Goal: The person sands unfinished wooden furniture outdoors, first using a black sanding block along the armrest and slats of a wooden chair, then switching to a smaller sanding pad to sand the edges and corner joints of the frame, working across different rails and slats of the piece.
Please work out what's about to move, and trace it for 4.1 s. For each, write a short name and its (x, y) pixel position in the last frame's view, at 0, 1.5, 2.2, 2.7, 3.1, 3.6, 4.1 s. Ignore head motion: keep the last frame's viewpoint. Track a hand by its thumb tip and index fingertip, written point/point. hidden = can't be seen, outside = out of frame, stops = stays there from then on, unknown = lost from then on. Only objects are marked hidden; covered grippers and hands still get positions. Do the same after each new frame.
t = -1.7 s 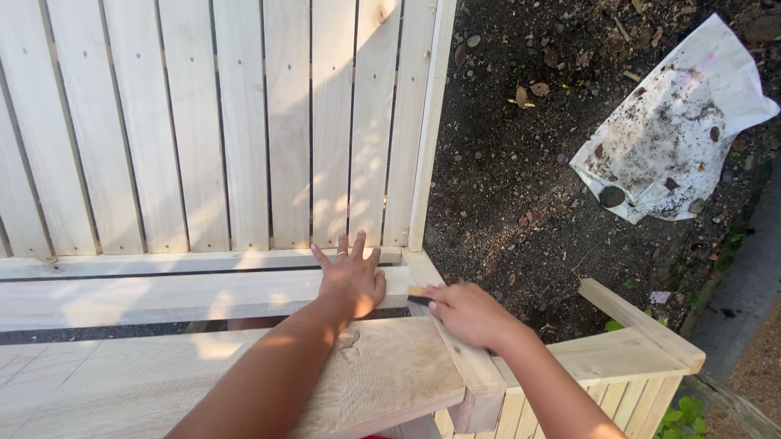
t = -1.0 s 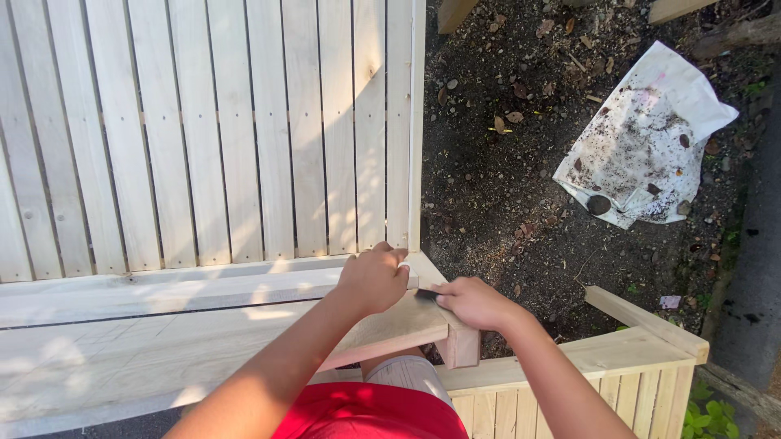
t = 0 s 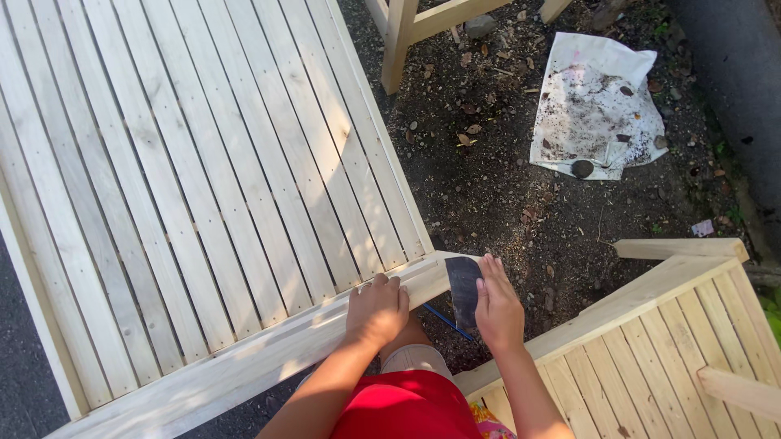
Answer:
small folded sandpaper, black with tan back: (464, 290) (448, 278) (416, 292) (441, 276) (441, 278) (308, 340) (294, 352)
left hand: (404, 291)/(395, 289) (375, 303)/(371, 291) (310, 317)/(305, 291) (308, 306)/(304, 286) (310, 306)/(309, 282) (167, 364)/(171, 333) (138, 388)/(146, 355)
right hand: (484, 283)/(487, 262) (425, 293)/(435, 277) (398, 310)/(397, 283) (414, 294)/(419, 270) (420, 293)/(420, 267) (291, 354)/(304, 326) (288, 372)/(288, 343)

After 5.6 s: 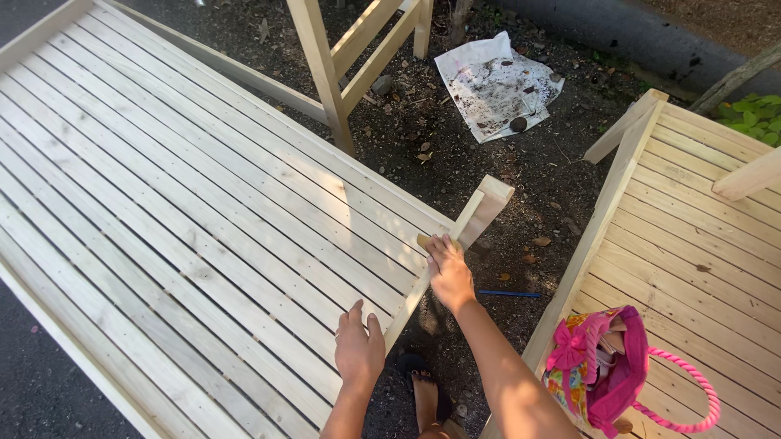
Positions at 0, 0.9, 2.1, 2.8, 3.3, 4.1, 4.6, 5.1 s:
small folded sandpaper, black with tan back: (432, 244) outside outside (354, 359) (447, 233) (459, 237) (459, 249) (488, 209)
left hand: (371, 317)/(358, 302) outside outside (301, 410)/(297, 391) (416, 297)/(407, 289) (433, 274)/(423, 283) (439, 278)/(435, 281) (469, 231)/(459, 235)
right hand: (429, 254)/(425, 241) outside outside (362, 383)/(343, 369) (454, 237)/(448, 220) (452, 241)/(458, 228) (470, 262)/(468, 263) (477, 214)/(476, 205)

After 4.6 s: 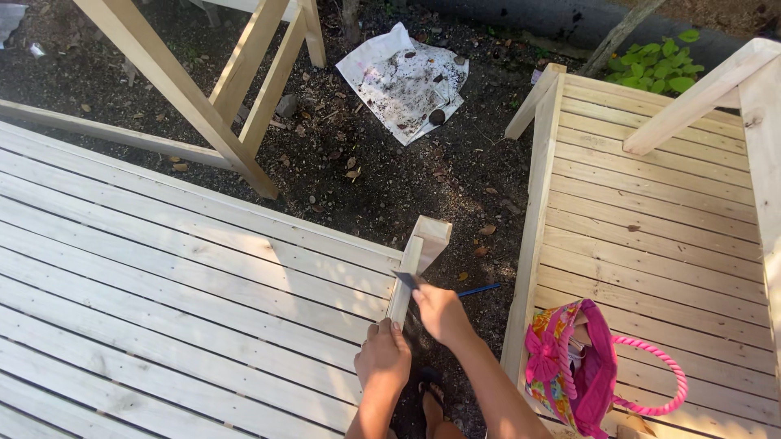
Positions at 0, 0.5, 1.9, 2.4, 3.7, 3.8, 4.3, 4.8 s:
small folded sandpaper, black with tan back: (408, 279) (426, 228) (421, 235) (439, 242) (402, 261) (429, 262) (437, 254) (419, 245)
left hand: (395, 324)/(392, 324) (413, 258)/(404, 263) (408, 261)/(400, 269) (398, 278)/(388, 276) (397, 282)/(388, 282) (398, 281)/(389, 281) (401, 280)/(391, 279) (405, 274)/(395, 278)
right hand: (422, 291)/(421, 290) (416, 237)/(413, 227) (427, 240)/(419, 231) (445, 253)/(443, 266) (428, 254)/(419, 259) (434, 261)/(428, 271) (438, 255)/(434, 257) (422, 264)/(413, 242)

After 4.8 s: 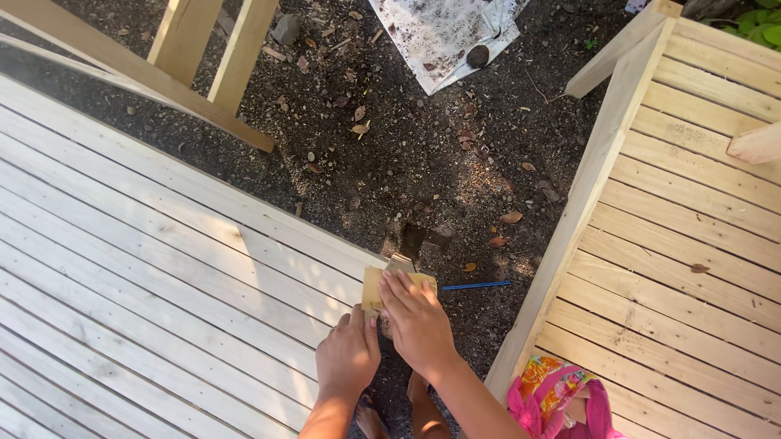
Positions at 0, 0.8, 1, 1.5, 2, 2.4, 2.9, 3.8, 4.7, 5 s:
small folded sandpaper, black with tan back: (393, 289) (393, 289) (412, 311) (516, 314) (486, 180) (455, 133) (449, 158) outside outside outside
left hand: (371, 318)/(363, 314) (378, 308)/(372, 305) (382, 306)/(376, 303) (426, 318)/(410, 271) (438, 229)/(420, 208) (442, 174)/(418, 156) (425, 182)/(424, 183) outside outside outside
right hand: (391, 314)/(384, 284) (399, 310)/(395, 281) (415, 325)/(404, 297) (543, 289)/(529, 279) (493, 176)/(479, 174) (457, 146)/(444, 146) (456, 167)/(447, 172) outside outside outside

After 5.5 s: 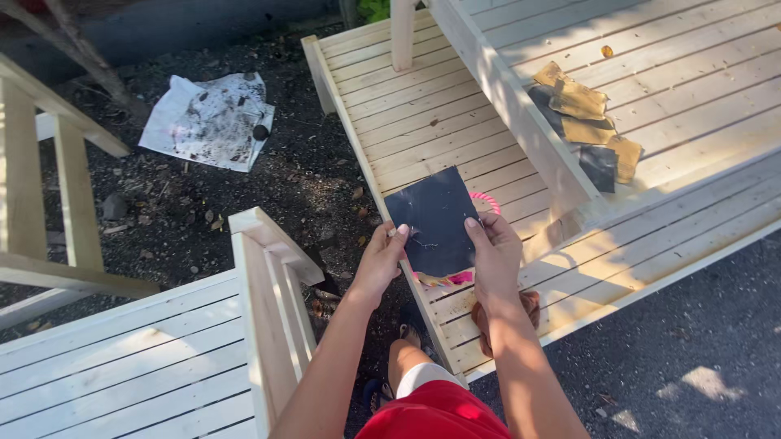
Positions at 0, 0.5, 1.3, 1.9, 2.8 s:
large black sandpaper sheet: (434, 223) (294, 307) outside outside outside
left hand: (402, 230)/(400, 226) (280, 314)/(286, 297) outside outside outside
right hand: (470, 222)/(471, 216) (324, 319)/(314, 277) outside outside outside

